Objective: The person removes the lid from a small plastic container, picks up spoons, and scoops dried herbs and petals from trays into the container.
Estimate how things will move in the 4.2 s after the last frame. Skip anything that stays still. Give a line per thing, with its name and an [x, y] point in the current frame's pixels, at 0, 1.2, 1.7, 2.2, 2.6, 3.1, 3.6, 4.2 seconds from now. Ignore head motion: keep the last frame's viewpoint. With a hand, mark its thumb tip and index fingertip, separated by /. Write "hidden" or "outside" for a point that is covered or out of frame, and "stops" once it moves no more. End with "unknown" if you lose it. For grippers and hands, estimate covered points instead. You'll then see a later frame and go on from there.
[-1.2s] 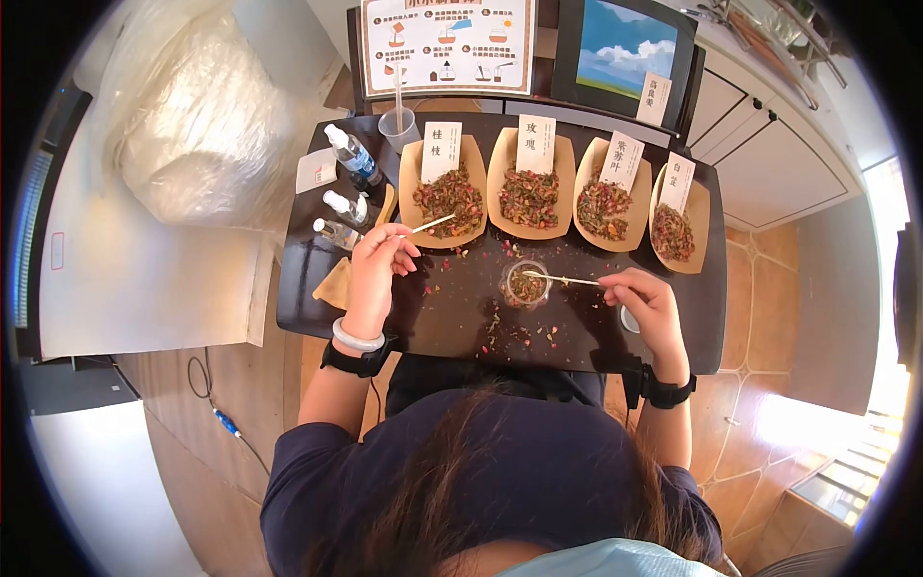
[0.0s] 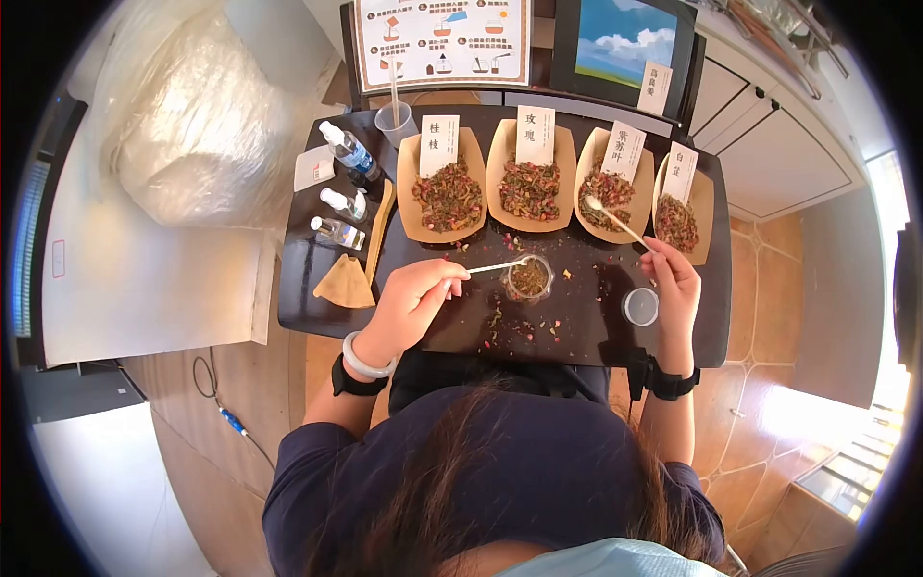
small white long-handled spoon: [493, 267] [480, 239] [462, 225] [411, 209] [429, 216] [433, 213] [473, 242] [494, 273]
small white long-handled spoon: [619, 222] [628, 218] [582, 267] [569, 268] [571, 268] [573, 267] [593, 245] [644, 230]
left hand: [443, 282]/[462, 278] [423, 257]/[442, 254] [414, 245]/[429, 240] [395, 236]/[400, 224] [405, 236]/[416, 229] [396, 236]/[409, 228] [410, 251]/[427, 250] [449, 294]/[466, 288]
right hand: [654, 255]/[644, 241] [665, 251]/[654, 234] [632, 274]/[614, 266] [618, 285]/[604, 273] unknown

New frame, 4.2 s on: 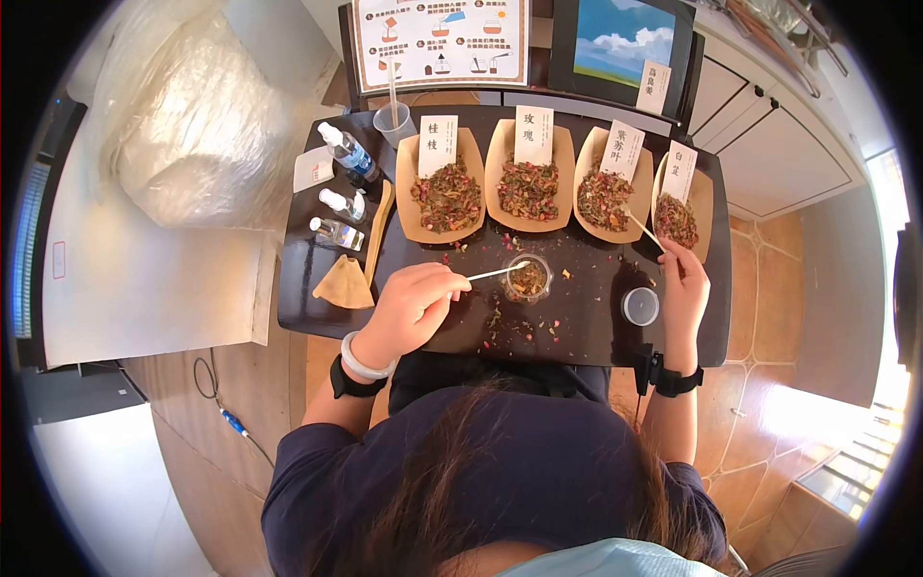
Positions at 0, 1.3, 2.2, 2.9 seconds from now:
small white long-handled spoon: [492, 273] [429, 213] [429, 220] [452, 228]
small white long-handled spoon: [643, 229] [575, 272] [565, 272] [575, 256]
left hand: [447, 294]/[464, 288] [386, 242]/[400, 234] [396, 234]/[409, 232] [398, 241]/[411, 239]
right hand: [671, 253]/[664, 240] [620, 278]/[605, 270] [609, 285]/[595, 276] [626, 273]/[611, 265]

